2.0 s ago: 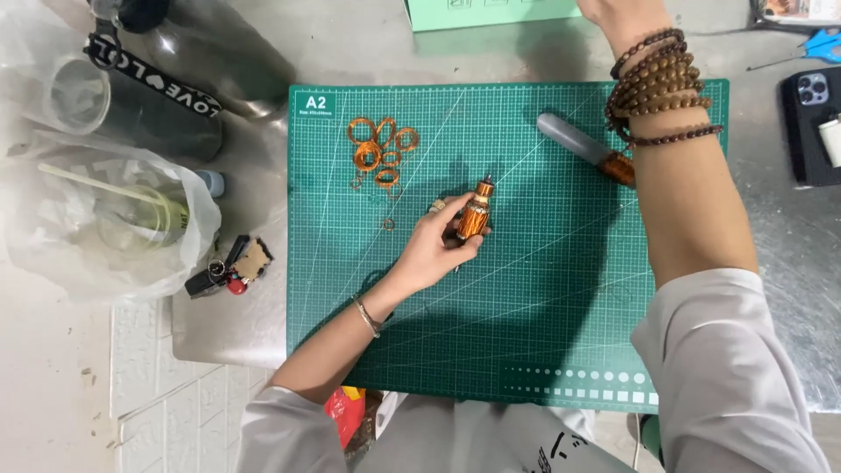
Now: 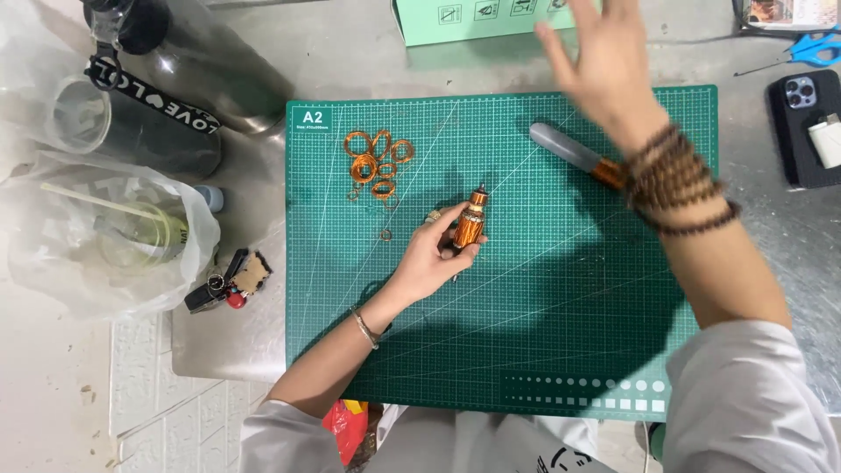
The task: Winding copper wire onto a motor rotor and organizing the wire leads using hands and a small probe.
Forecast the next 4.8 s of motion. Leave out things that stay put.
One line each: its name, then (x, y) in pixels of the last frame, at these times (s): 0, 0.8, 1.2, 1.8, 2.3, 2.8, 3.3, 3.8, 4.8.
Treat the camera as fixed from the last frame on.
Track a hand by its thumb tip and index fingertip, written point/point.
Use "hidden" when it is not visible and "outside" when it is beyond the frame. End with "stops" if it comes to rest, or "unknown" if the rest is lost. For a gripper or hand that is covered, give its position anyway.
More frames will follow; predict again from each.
copper-wound motor rotor: (468, 227) (445, 212) (448, 212) (451, 214) (464, 225) (476, 238) (480, 241) (483, 247) (364, 209)
thin copper wire strand: hidden (473, 253) (470, 253) (471, 253) (492, 235) (491, 228) (500, 217) (503, 206) (564, 234)
left hand: (477, 250)/(471, 201) (459, 232)/(443, 184) (447, 231)/(444, 186) (459, 239)/(452, 188) (471, 248)/(468, 196) (480, 262)/(486, 211) (484, 266)/(491, 216) (486, 269)/(496, 222) (382, 231)/(356, 180)

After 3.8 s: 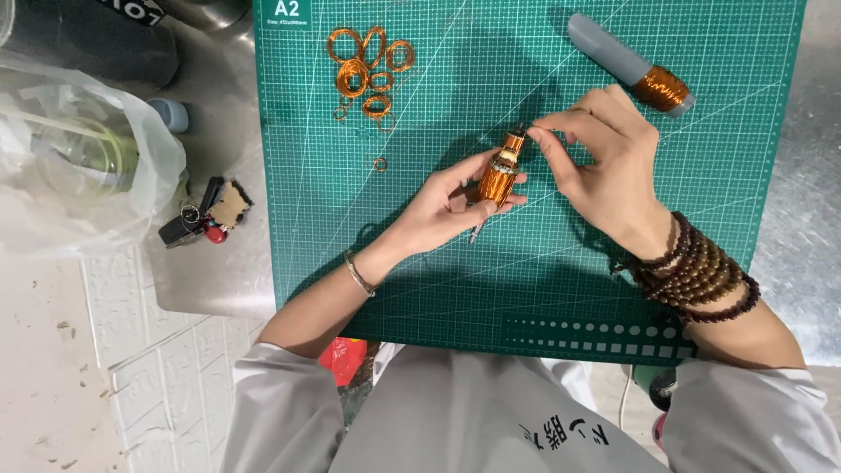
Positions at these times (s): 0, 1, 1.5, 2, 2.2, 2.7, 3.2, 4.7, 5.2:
copper-wound motor rotor: (497, 181) (353, 130) (441, 174) (431, 182) stops
thin copper wire strand: (526, 130) (594, 167) (644, 191) (612, 193) (593, 181) (584, 165) (599, 164) (613, 174) (618, 185)
left hand: (498, 208)/(514, 151) (375, 159)/(342, 90) (430, 200)/(430, 148) (592, 203)/(594, 198) (562, 192)/(566, 191) (530, 157)/(534, 159) (535, 154)/(547, 122) (585, 170)/(589, 157) (570, 177)/(612, 157)
right hand: (537, 123)/(538, 127) (638, 191)/(639, 178) (657, 191)/(654, 191) (622, 201)/(620, 200) (613, 183)/(616, 183) (614, 184)/(611, 166) (619, 176)/(609, 168) (641, 179)/(632, 174) (638, 191)/(633, 183)

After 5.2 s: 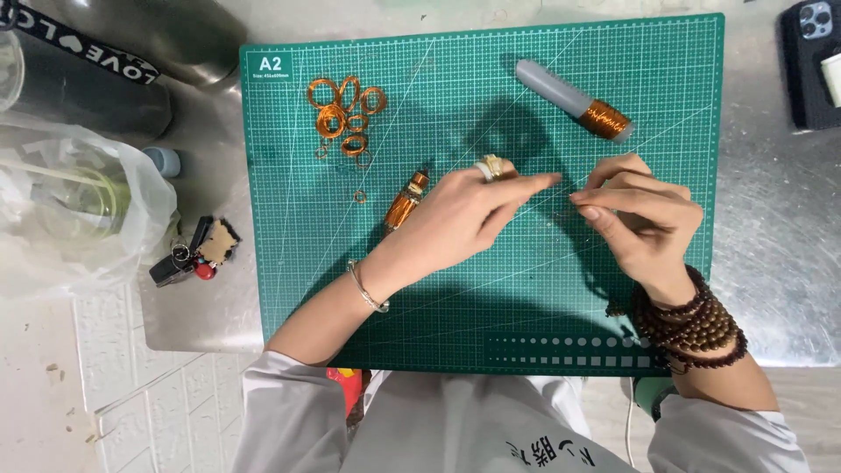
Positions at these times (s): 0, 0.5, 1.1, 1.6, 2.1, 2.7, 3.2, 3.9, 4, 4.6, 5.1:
thin copper wire strand: (565, 204) (564, 203) (563, 194) (565, 182) (555, 211) (556, 230) (559, 244) (561, 224) (567, 221) (565, 225) (558, 227)
left hand: (523, 199)/(557, 179) (551, 228)/(561, 207) (546, 201)/(568, 198) (547, 224)/(562, 168) (538, 213)/(549, 198) (524, 224)/(555, 216) (548, 240)/(554, 210) (539, 204)/(533, 196) (539, 206)/(547, 177) (544, 212)/(548, 208) (549, 215)/(548, 212)
right hand: (582, 208)/(578, 201) (581, 199)/(571, 196) (571, 196)/(564, 191) (588, 190)/(575, 183) (557, 215)/(552, 203) (571, 224)/(556, 225) (573, 230)/(563, 240) (575, 207)/(558, 207) (585, 209)/(568, 208) (599, 198)/(590, 184) (552, 233)/(576, 196)

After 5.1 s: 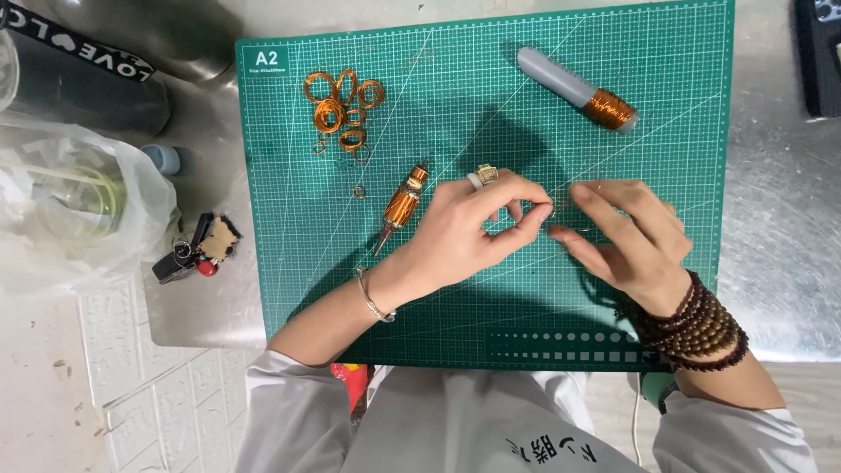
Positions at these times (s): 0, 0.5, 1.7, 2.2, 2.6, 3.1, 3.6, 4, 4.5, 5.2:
thin copper wire strand: (557, 223) (559, 220) (566, 193) (565, 198) (569, 190) (587, 185) (579, 196) (577, 219) (568, 195) (558, 190)
left hand: (547, 212)/(546, 209) (543, 212)/(546, 207) (536, 199)/(548, 183) (538, 200)/(542, 199) (536, 199)/(550, 192) (538, 207)/(550, 180) (540, 199)/(549, 182) (555, 231)/(563, 198) (549, 214)/(556, 198) (542, 204)/(554, 203)
right hand: (552, 229)/(576, 192) (560, 240)/(582, 190) (598, 201)/(587, 183) (595, 200)/(588, 189) (604, 190)/(598, 181) (628, 182)/(616, 175) (627, 197)/(605, 189) (620, 192)/(605, 184) (621, 189)/(611, 157) (555, 202)/(552, 194)

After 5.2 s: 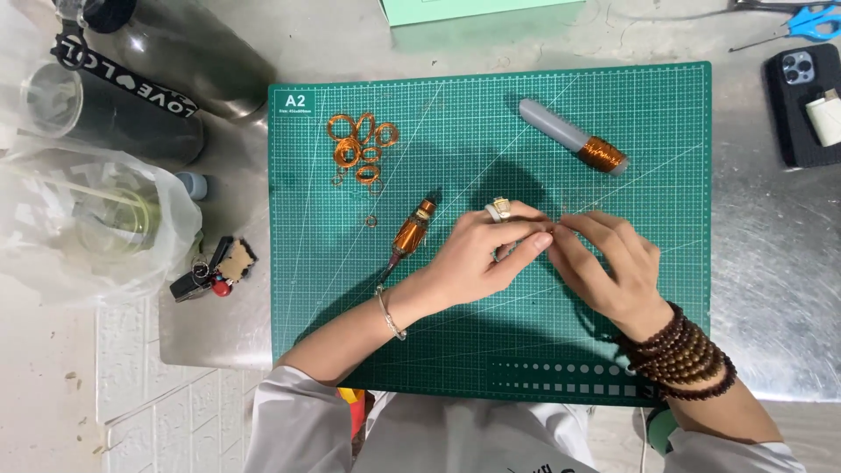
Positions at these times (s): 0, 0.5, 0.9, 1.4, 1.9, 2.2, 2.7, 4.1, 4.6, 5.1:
thin copper wire strand: (556, 223) (564, 214) (563, 215) (553, 215) (550, 204) (549, 209) (552, 210) (551, 216) (558, 221) (556, 234)
left hand: (542, 236)/(553, 235) (540, 231)/(557, 220) (544, 238)/(557, 217) (539, 234)/(549, 231) (530, 221)/(536, 227) (536, 225)/(537, 233) (535, 227)/(542, 234) (545, 232)/(548, 214) (544, 238)/(555, 226) (545, 243)/(554, 237)
right hand: (554, 235)/(551, 227) (570, 231)/(563, 223) (569, 229)/(566, 228) (562, 237)/(558, 233) (569, 232)/(564, 224) (569, 233)/(567, 213) (572, 227)/(562, 219) (555, 249)/(550, 243) (565, 229)/(573, 202) (566, 222)/(566, 217)

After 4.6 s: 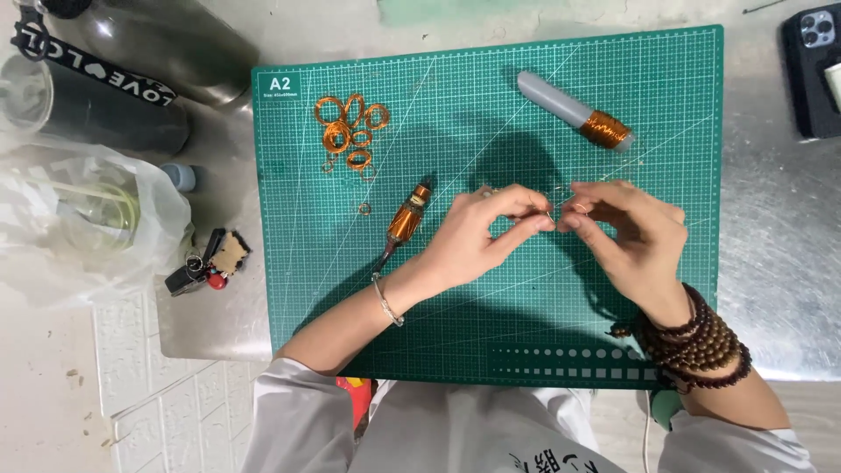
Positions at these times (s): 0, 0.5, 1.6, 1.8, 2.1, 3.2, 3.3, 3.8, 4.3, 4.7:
thin copper wire strand: (557, 205) (555, 218) (618, 170) (625, 167) (625, 168) (519, 209) (516, 215) (575, 219) (604, 209) hidden
gray tube spool with copper wire: (574, 110) (574, 110) (579, 106) (585, 100) (590, 95) stops
left hand: (543, 223)/(554, 211) (544, 228)/(553, 222) (486, 187)/(496, 180) (483, 188)/(494, 180) (475, 177)/(485, 170) (510, 221)/(508, 217) (505, 218)/(507, 215) (427, 216)/(402, 181) (410, 224)/(415, 209) (413, 228)/(411, 228)
right hand: (565, 213)/(573, 184) (565, 205)/(566, 200) (647, 147)/(645, 153) (658, 139)/(656, 146) (662, 140)/(657, 147) (526, 227)/(517, 208) (525, 227)/(515, 215) (584, 230)/(580, 216) (617, 215)/(610, 205) (486, 244)/(472, 211)

